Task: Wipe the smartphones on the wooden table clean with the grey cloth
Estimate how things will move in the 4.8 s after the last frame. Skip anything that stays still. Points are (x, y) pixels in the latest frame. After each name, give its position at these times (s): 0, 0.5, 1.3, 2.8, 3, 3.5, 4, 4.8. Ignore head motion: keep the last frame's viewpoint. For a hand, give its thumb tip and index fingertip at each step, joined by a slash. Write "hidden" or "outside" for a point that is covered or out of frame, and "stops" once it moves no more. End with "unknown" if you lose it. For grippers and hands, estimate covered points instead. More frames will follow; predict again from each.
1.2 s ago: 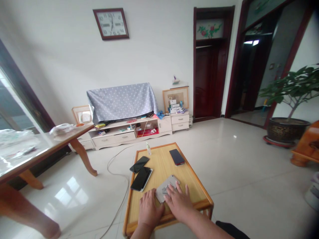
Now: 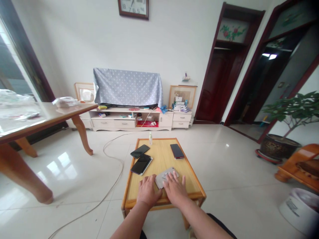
small grey cloth: (165, 178) (157, 178) (166, 169) (163, 183) (172, 174) (162, 183) stops
right hand: (165, 181)/(166, 176) (160, 180)/(159, 175) (166, 174)/(165, 169) (168, 187)/(164, 180) (172, 182)/(170, 177) (165, 184)/(160, 185) (158, 184)/(153, 182) (162, 187)/(159, 186)

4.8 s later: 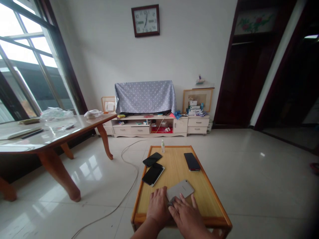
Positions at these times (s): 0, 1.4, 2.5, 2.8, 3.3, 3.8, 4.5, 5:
small grey cloth: (172, 201) (169, 190) (178, 181) (176, 189) (176, 196) (177, 199) (186, 189) (184, 187)
right hand: (172, 206)/(169, 203) (169, 195)/(167, 188) (179, 184)/(178, 180) (176, 195)/(176, 186) (179, 201)/(175, 193) (180, 204)/(175, 200) (183, 195)/(183, 189) (181, 193)/(180, 188)

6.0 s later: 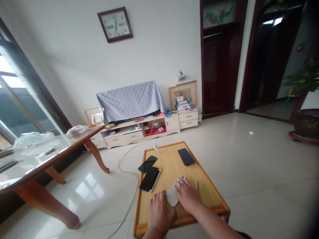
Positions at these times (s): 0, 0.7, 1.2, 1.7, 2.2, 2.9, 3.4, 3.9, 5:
small grey cloth: (176, 184) (168, 190) (174, 188) (181, 190) (173, 197) (178, 182) (178, 179) (184, 183) (170, 203)
right hand: (174, 188)/(174, 184) (171, 191)/(168, 187) (175, 191)/(175, 184) (180, 196)/(179, 188) (176, 202)/(174, 192) (175, 189)/(176, 183) (177, 183)/(176, 178) (182, 190)/(182, 183) (172, 209)/(168, 204)

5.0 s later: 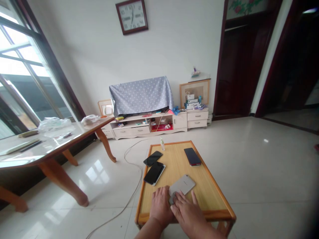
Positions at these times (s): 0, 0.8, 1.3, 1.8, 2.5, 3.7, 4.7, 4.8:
small grey cloth: (173, 198) (186, 183) (183, 184) (175, 189) (172, 184) (170, 185) (172, 191) (171, 195)
right hand: (175, 204)/(172, 198) (183, 189)/(184, 185) (181, 190)/(183, 185) (175, 192)/(175, 187) (173, 191)/(169, 187) (172, 189)/(169, 185) (175, 195)/(173, 187) (175, 198)/(171, 191)

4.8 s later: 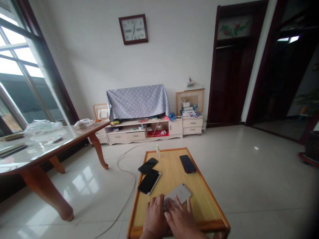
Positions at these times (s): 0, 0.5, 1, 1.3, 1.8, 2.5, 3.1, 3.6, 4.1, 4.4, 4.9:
small grey cloth: (166, 205) (174, 203) (181, 200) (173, 207) (170, 208) (181, 193) (179, 191) (173, 193) (167, 197) (174, 188) (176, 185)
right hand: (170, 208)/(166, 200) (177, 209)/(174, 201) (180, 207)/(178, 200) (175, 213)/(172, 204) (172, 216)/(170, 206) (177, 201)/(178, 195) (173, 200)/(174, 194) (172, 199)/(172, 193) (169, 199)/(166, 194) (173, 193)/(171, 189) (176, 190)/(176, 184)

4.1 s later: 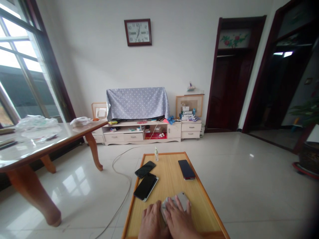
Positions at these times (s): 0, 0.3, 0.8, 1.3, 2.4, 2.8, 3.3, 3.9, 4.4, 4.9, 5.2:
small grey cloth: (165, 204) (173, 195) (175, 192) (185, 200) (176, 198) (175, 193) (182, 197) (185, 201) (168, 214) (166, 210) (171, 199)
right hand: (168, 208)/(165, 201) (172, 200)/(170, 195) (175, 198)/(175, 191) (184, 213)/(185, 201) (173, 207)/(175, 198) (173, 200)/(173, 193) (182, 210)/(179, 199) (193, 196)/(190, 188) (168, 222)/(169, 206) (165, 218)/(166, 204) (169, 206)/(170, 197)

